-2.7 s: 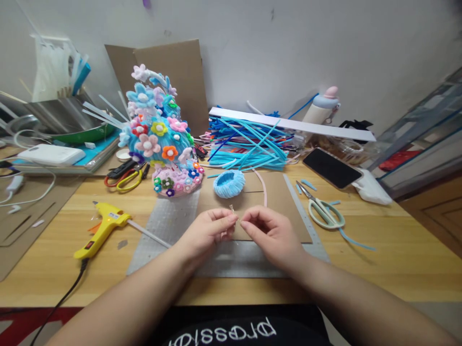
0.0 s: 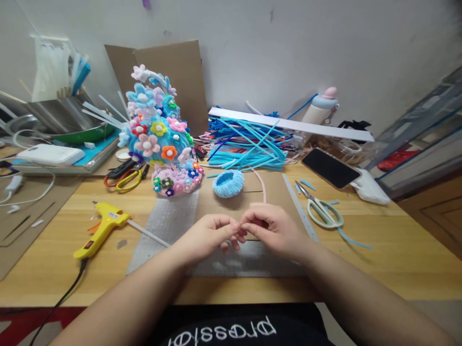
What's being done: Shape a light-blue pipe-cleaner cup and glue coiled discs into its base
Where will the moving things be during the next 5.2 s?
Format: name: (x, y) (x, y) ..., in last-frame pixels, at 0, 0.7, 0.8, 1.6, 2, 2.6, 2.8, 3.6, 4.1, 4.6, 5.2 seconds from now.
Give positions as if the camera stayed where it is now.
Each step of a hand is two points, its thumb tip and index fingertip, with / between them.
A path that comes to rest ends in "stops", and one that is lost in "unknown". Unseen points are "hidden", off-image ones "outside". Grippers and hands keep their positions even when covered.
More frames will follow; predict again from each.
left hand: (245, 225)/(244, 240) (242, 233)/(238, 235) (242, 234)/(237, 235) (237, 235)/(236, 237) (241, 227)/(235, 228) (238, 221)/(233, 221) (237, 220)/(231, 219) (237, 221)/(230, 221) (236, 222)/(232, 220) (236, 220)/(232, 219) (238, 219)/(237, 220)
right hand: (242, 226)/(244, 235) (243, 229)/(240, 232) (243, 229)/(241, 232) (244, 230)/(241, 232) (248, 229)/(241, 226) (248, 232)/(235, 223) (246, 233)/(232, 224) (245, 229)/(232, 221) (244, 232)/(232, 226) (238, 219)/(235, 233) (236, 224)/(240, 234)

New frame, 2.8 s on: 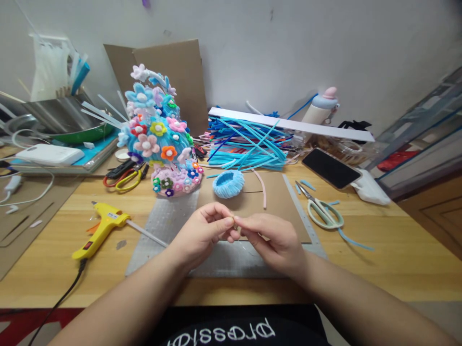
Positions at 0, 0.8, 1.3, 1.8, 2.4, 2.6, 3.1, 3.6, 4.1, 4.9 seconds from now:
right hand: (247, 234)/(232, 225) (245, 230)/(232, 222) (244, 233)/(232, 227) (238, 220)/(235, 234) (236, 225)/(240, 235) (235, 226)/(239, 235) (238, 219)/(236, 229) (236, 217)/(235, 228) (235, 219)/(234, 228) (239, 226)/(234, 225)

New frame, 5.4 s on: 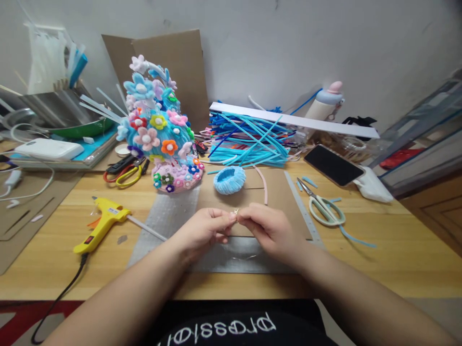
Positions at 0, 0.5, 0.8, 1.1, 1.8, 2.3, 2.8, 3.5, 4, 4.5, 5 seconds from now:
thin wire string light with small white battery box: (236, 215) (239, 219) (241, 224) (243, 232) (242, 220) (243, 219) (241, 220) (241, 224) (241, 230) (240, 225) (238, 222)
left hand: (241, 215)/(233, 228) (246, 224)/(232, 237) (247, 231)/(234, 242) (248, 241)/(238, 248) (243, 227)/(243, 228) (243, 229)/(245, 221) (239, 226)/(238, 233) (246, 225)/(238, 229) (247, 232)/(240, 235) (245, 228)/(239, 228) (241, 217)/(235, 220)
right hand: (244, 222)/(237, 227) (246, 220)/(245, 223) (245, 223)/(243, 222) (243, 229)/(242, 234) (250, 219)/(246, 221) (249, 218)/(246, 222) (248, 218)/(246, 223) (248, 222)/(240, 225) (246, 227)/(242, 232) (246, 224)/(244, 226) (246, 223)/(241, 226)

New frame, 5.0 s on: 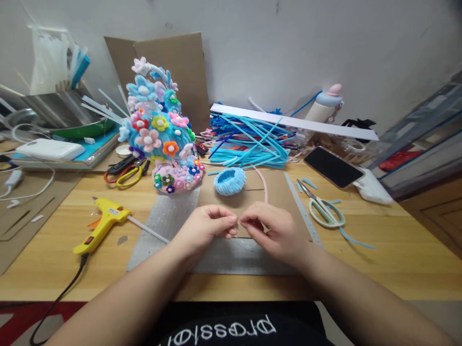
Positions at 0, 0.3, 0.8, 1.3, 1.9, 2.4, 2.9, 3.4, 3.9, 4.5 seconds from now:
left hand: (242, 218)/(235, 221) (237, 213)/(231, 218) (234, 210)/(230, 214) (235, 208)/(229, 212) (239, 210)/(237, 215) (242, 219)/(232, 238) (235, 209)/(234, 213) (239, 211)/(234, 213) (242, 220)/(238, 225) (242, 223)/(241, 228)
right hand: (247, 224)/(242, 227) (243, 226)/(236, 221) (240, 225)/(236, 227) (238, 227)/(236, 228) (239, 219)/(244, 230) (237, 227)/(245, 238) (239, 217)/(233, 224) (241, 224)/(235, 224) (243, 224)/(240, 227) (244, 225)/(242, 229)

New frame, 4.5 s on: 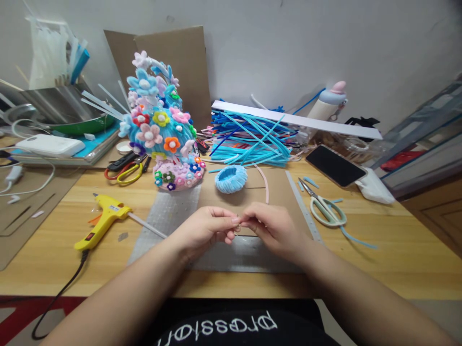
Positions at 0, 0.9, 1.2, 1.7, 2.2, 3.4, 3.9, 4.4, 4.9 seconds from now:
thin wire string light with small white battery box: (239, 226) (244, 231) (242, 218) (243, 215) (244, 217) (241, 222) (243, 224) (242, 217) (242, 218)
left hand: (244, 220)/(242, 226) (249, 231)/(247, 240) (247, 223)/(244, 224) (241, 221)/(242, 221) (239, 223)/(243, 224) (244, 224)/(241, 229) (247, 227)/(243, 228) (243, 216)/(238, 217) (246, 219)/(239, 220)
right hand: (246, 223)/(243, 226) (246, 229)/(245, 235) (245, 214)/(246, 220) (245, 213)/(246, 219) (245, 215)/(247, 221) (246, 223)/(241, 223) (247, 225)/(247, 230) stops

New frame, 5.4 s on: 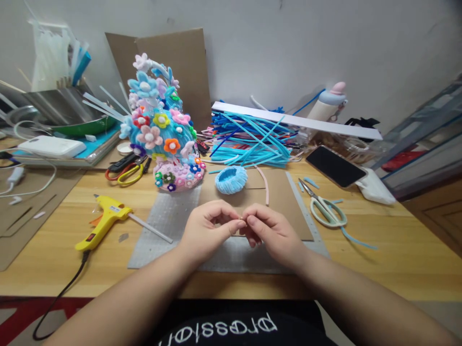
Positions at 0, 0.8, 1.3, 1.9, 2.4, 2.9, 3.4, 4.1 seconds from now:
left hand: (248, 224)/(240, 224) (245, 223)/(239, 227) (241, 224)/(238, 226) (240, 221)/(240, 219) (237, 220)/(237, 225) (240, 211)/(237, 214) (245, 213)/(247, 216) (243, 217)/(241, 226)
right hand: (247, 218)/(244, 229) (250, 225)/(241, 223) (246, 229)/(241, 226) (248, 225)/(244, 224) (245, 226)/(243, 226) (245, 219)/(246, 214) (241, 216)/(240, 223) (246, 223)/(237, 227)

